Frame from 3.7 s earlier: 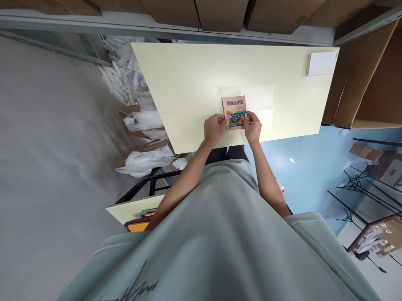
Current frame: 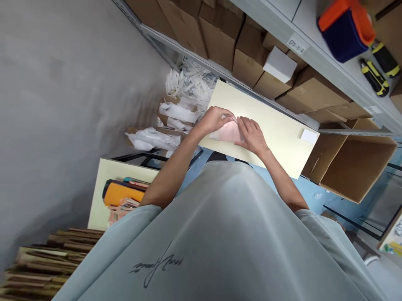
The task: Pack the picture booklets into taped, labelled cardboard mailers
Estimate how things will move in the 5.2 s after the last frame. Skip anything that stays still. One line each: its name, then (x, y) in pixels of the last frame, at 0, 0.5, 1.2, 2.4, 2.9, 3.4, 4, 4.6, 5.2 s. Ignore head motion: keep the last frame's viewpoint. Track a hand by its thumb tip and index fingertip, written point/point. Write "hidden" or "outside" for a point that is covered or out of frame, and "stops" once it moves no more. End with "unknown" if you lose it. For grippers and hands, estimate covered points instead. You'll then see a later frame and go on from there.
pink picture booklet: (229, 130) (231, 103) (227, 99) (228, 104) stops
translucent white wrapping sheet: (228, 130) (232, 101) (228, 98) (229, 102) stops
cardboard mailer box with white label: hidden hidden hidden outside outside outside outside outside (247, 229)
left hand: (234, 120)/(235, 120) (222, 93)/(219, 101) (221, 105)/(219, 99) outside/(117, 299) outside outside outside outside (213, 188)/(203, 178)
right hand: (235, 139)/(235, 119) (226, 106)/(226, 109) (235, 109)/(234, 110) (121, 292)/(134, 267) unknown

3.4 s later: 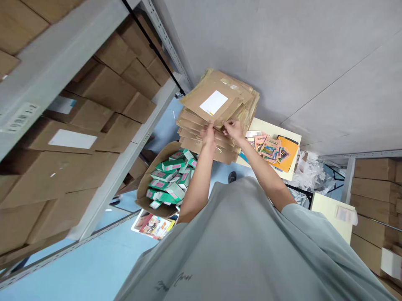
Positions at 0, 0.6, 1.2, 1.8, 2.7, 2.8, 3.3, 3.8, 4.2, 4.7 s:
cardboard mailer box with white label: (215, 99) (212, 107) (303, 155) (377, 288) (379, 293) (379, 291) (384, 284) (379, 287) (356, 275) (359, 270)
left hand: (214, 120)/(211, 123) (200, 123)/(202, 124) (266, 146)/(263, 144) (347, 234)/(347, 224) (352, 252)/(355, 251) (354, 251)/(356, 251) (354, 252)/(356, 254) (359, 269)/(364, 259) (332, 251)/(342, 253) (352, 256)/(350, 245)
right hand: (220, 120)/(223, 126) (238, 123)/(241, 129) (326, 177)/(325, 170) outside/(347, 296) (350, 290)/(341, 291) (344, 282)/(340, 288) (352, 281)/(347, 279) (353, 276)/(345, 278) (340, 274)/(335, 276) (346, 274)/(345, 272)

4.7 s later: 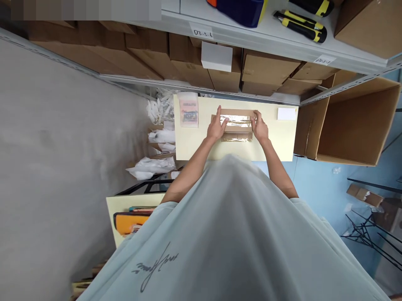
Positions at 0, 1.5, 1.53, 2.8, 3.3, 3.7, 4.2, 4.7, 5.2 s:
orange and blue tape dispenser: (237, 10) outside outside (233, 125) (233, 137) (234, 138) (239, 132) (234, 126) (234, 126)
left hand: (229, 117)/(221, 104) (238, 3)/outside (237, 6)/outside (212, 128)/(212, 119) (225, 133)/(222, 121) (226, 134)/(223, 134) (212, 124)/(211, 129) (213, 125)/(212, 130) (216, 128)/(212, 128)
right hand: (252, 118)/(253, 112) outside outside (227, 137)/(224, 131) (233, 151)/(234, 143) (235, 152)/(238, 145) (240, 140)/(250, 141) (234, 131)/(246, 135) (230, 132)/(243, 133)

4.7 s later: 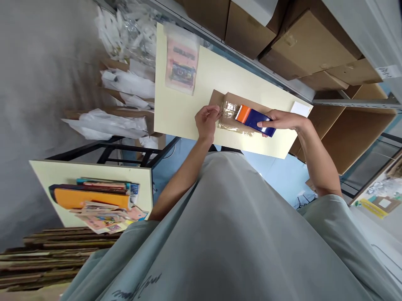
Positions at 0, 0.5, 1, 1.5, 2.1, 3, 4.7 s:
cardboard mailer box with white label: (240, 115) (240, 115) (246, 120) (249, 119) (255, 120) (254, 120) (245, 116)
orange and blue tape dispenser: (255, 120) (254, 120) (255, 122) (300, 132) (292, 127) (288, 119) hidden
left hand: (221, 104)/(216, 110) (220, 107)/(213, 103) (252, 126)/(245, 94) (252, 128)/(241, 95) (255, 133)/(245, 103) (255, 135)/(251, 95) (244, 115)/(230, 108)
right hand: (254, 129)/(263, 134) (247, 127)/(258, 129) (245, 128)/(254, 126) (311, 109)/(317, 134) (292, 128)/(293, 125) (290, 127)/(290, 124) (258, 116)/(266, 111)

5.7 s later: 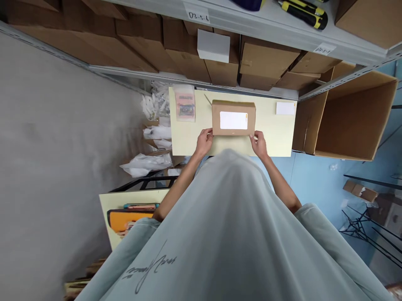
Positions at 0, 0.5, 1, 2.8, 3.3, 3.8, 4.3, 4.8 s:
pink picture booklet: (185, 105) (185, 105) (185, 105) (185, 105) (187, 106) (167, 98) (231, 124) (231, 126)
translucent white wrapping sheet: (185, 103) (185, 103) (185, 103) (185, 103) (186, 102) (160, 87) (231, 124) (231, 126)
cardboard mailer box with white label: (234, 119) (230, 123) (231, 121) (226, 124) (229, 126) stops
right hand: (249, 135)/(251, 134) (249, 117)/(249, 120) (255, 127)/(252, 128) (220, 118)/(220, 114) (189, 110)/(191, 112) (186, 107)/(187, 109) (241, 120)/(235, 119) (236, 119)/(232, 119)

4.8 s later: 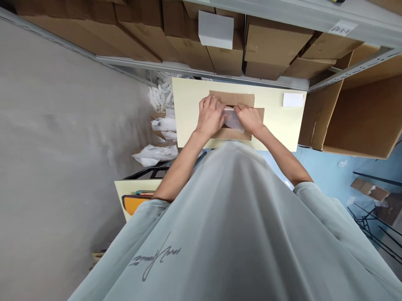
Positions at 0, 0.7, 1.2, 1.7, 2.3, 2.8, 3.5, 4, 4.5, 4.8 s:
pink picture booklet: (233, 119) (245, 112) (240, 116) (237, 118) (234, 116) (231, 122) (229, 117) stops
translucent white wrapping sheet: (233, 119) (245, 105) (241, 110) (240, 114) (234, 116) (231, 122) (229, 117) stops
left hand: (230, 114)/(225, 103) (233, 105)/(232, 110) (234, 108)/(231, 107) (232, 111)/(226, 112) (230, 115)/(234, 110) (228, 118)/(230, 120) (203, 117)/(201, 119) (223, 141)/(224, 128) (228, 120)/(211, 90) (226, 121)/(208, 92)
right hand: (239, 111)/(235, 112) (253, 115)/(249, 117) (245, 112)/(243, 113) (245, 117)/(244, 110) (243, 113)/(240, 111) (232, 119)/(234, 119) (260, 121)/(258, 123) (244, 140)/(244, 129) (242, 117)/(254, 93) (243, 117)/(254, 98)

